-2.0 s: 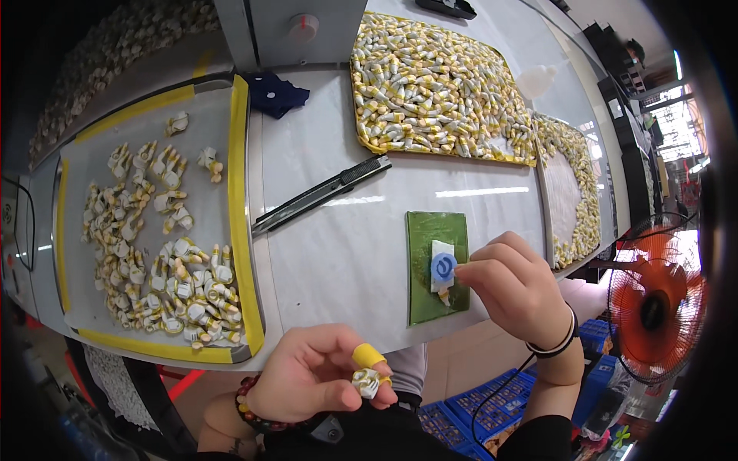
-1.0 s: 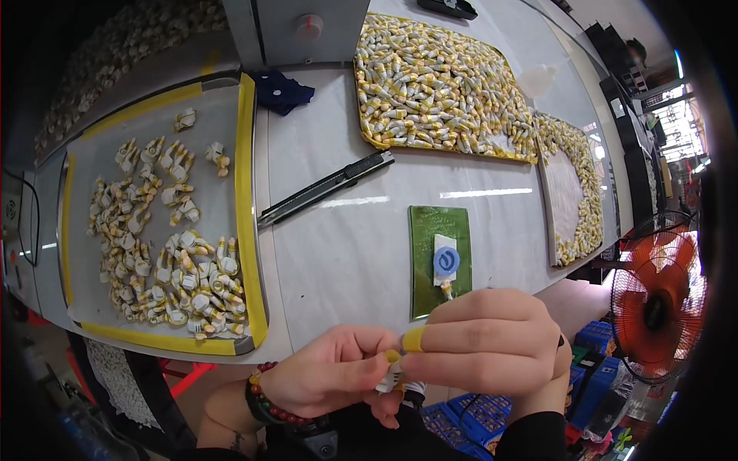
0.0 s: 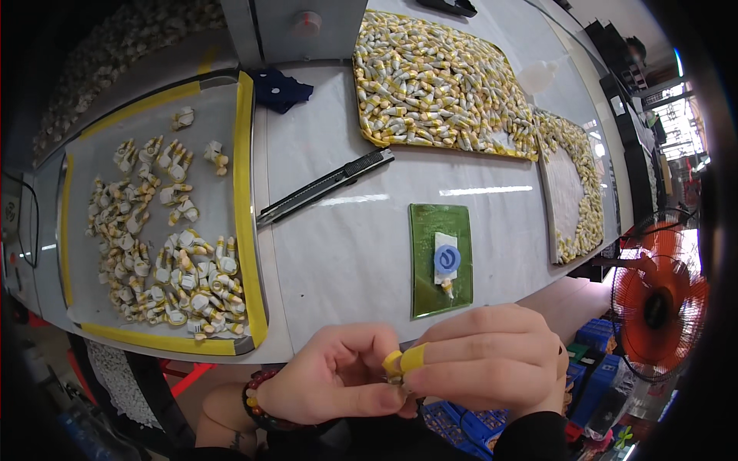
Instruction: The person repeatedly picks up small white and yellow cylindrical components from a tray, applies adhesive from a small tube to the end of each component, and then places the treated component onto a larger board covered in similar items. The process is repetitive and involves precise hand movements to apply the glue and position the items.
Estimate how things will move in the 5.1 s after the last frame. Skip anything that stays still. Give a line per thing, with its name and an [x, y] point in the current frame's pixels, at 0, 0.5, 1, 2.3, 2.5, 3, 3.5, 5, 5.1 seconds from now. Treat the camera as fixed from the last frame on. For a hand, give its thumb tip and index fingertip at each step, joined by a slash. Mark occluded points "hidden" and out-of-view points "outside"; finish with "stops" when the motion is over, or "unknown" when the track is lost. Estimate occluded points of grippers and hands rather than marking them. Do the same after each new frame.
white and yellow figurine body: [399, 388] [399, 393] [360, 392] [351, 402] [348, 401] [374, 413] [379, 414] [377, 386] [378, 388]
small white and yellow figurine limb: hidden hidden hidden [458, 266] [457, 270] [448, 350] [402, 404] hidden hidden
left hand: [390, 394]/[401, 380] [381, 407]/[403, 385] [329, 401]/[376, 373] [316, 424]/[375, 387] [316, 430]/[373, 385] [380, 429]/[386, 387] [390, 419]/[385, 388] [390, 414]/[384, 370] [386, 414]/[385, 372]
right hand: [418, 380]/[411, 375] [436, 397]/[425, 388] [596, 203]/[597, 191] [481, 281]/[472, 261] [481, 288]/[469, 264] [454, 346]/[460, 342] [405, 403]/[421, 401] [413, 391]/[414, 379] [412, 392]/[411, 381]

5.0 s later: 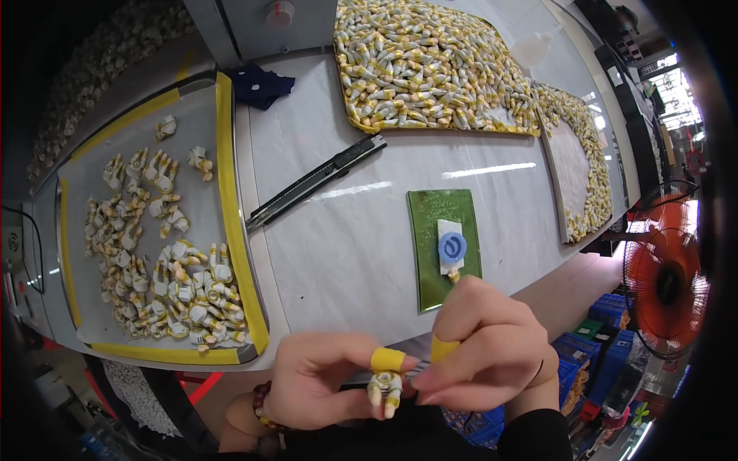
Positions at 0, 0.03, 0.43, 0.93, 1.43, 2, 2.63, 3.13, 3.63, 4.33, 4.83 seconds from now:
white and yellow figurine body: [385, 387] [386, 390] [396, 397] [402, 396] hidden hidden hidden hidden hidden hidden hidden
white and yellow figurine body: hidden hidden hidden hidden hidden hidden hidden [333, 394] [372, 373] [404, 384] [408, 393]
small white and yellow figurine limb: hidden hidden hidden hidden hidden hidden hidden [516, 137] [464, 257] [421, 370] [423, 380]
left hand: [399, 416]/[392, 370] [395, 417]/[393, 371] [392, 416]/[400, 383] [396, 416]/[391, 387] [88, 234]/[67, 186] [102, 99]/[94, 89] outside/[318, 460] [323, 408]/[351, 374] [353, 392]/[384, 346] [385, 376]/[412, 376] [394, 382]/[412, 383]
right hand: [423, 390]/[422, 380] [421, 391]/[419, 382] [411, 414]/[413, 398] [406, 412]/[411, 398] [449, 376]/[469, 360] [487, 345]/[501, 337] [497, 116]/[496, 101] [523, 146]/[529, 137] [485, 264]/[480, 253] [457, 362]/[442, 348] [430, 375]/[420, 373]

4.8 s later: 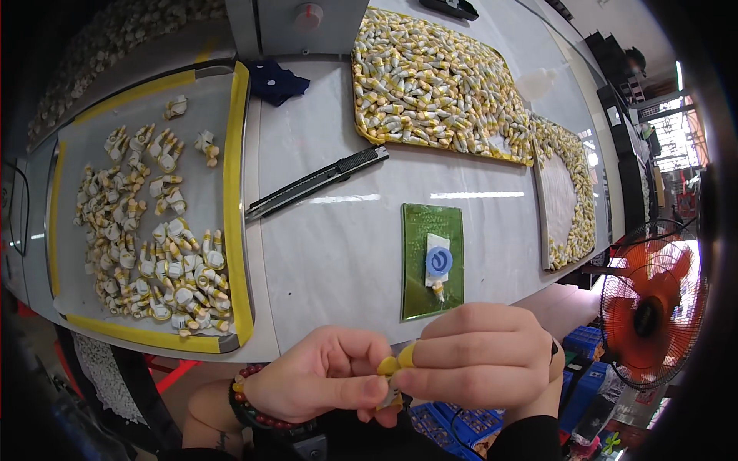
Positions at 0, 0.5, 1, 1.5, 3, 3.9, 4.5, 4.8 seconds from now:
white and yellow figurine body: [389, 395] [394, 397] [388, 393] [361, 400] [361, 389] [366, 399] [370, 403] [373, 403]
small white and yellow figurine limb: [405, 383] [404, 392] [404, 401] hidden hidden hidden hidden hidden
small white and yellow figurine limb: hidden hidden hidden hidden [487, 279] [419, 377] [395, 392] [390, 393]
left hand: [376, 382]/[392, 386] [378, 389]/[395, 387] [382, 419]/[385, 383] [361, 419]/[371, 380] [358, 411]/[370, 374] [376, 416]/[365, 383] [381, 414]/[375, 379] [384, 414]/[380, 380]
right hand: [412, 378]/[403, 375] [417, 387]/[409, 381] [434, 398]/[423, 400] [589, 185]/[591, 171] [494, 277]/[493, 265] [438, 364]/[442, 359] [400, 380]/[412, 383] [399, 385]/[416, 392]

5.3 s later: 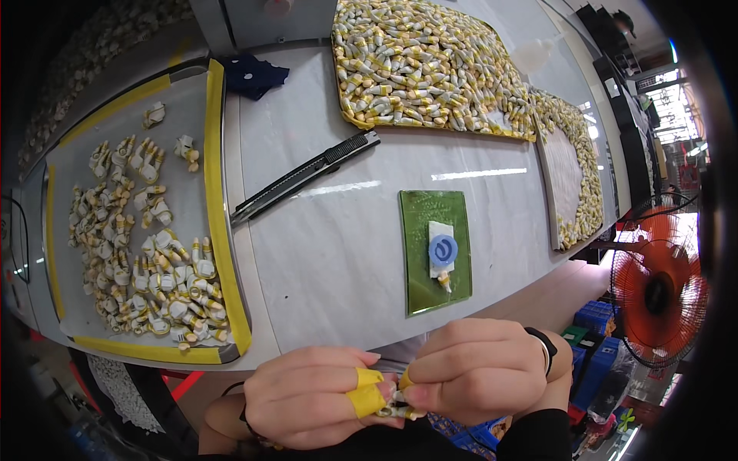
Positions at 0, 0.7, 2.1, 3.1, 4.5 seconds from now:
white and yellow figurine body: [390, 407] [379, 391] hidden hidden hidden
white and yellow figurine body: hidden hidden hidden [363, 421] [401, 396]
left hand: [395, 414]/[391, 386] [380, 412]/[378, 370] [92, 67]/[87, 60] [348, 434]/[388, 411] [379, 391]/[412, 388]
right hand: [404, 385]/[427, 390] [414, 389]/[409, 381] [497, 345]/[508, 339] [497, 122]/[497, 116] [454, 373]/[444, 367]

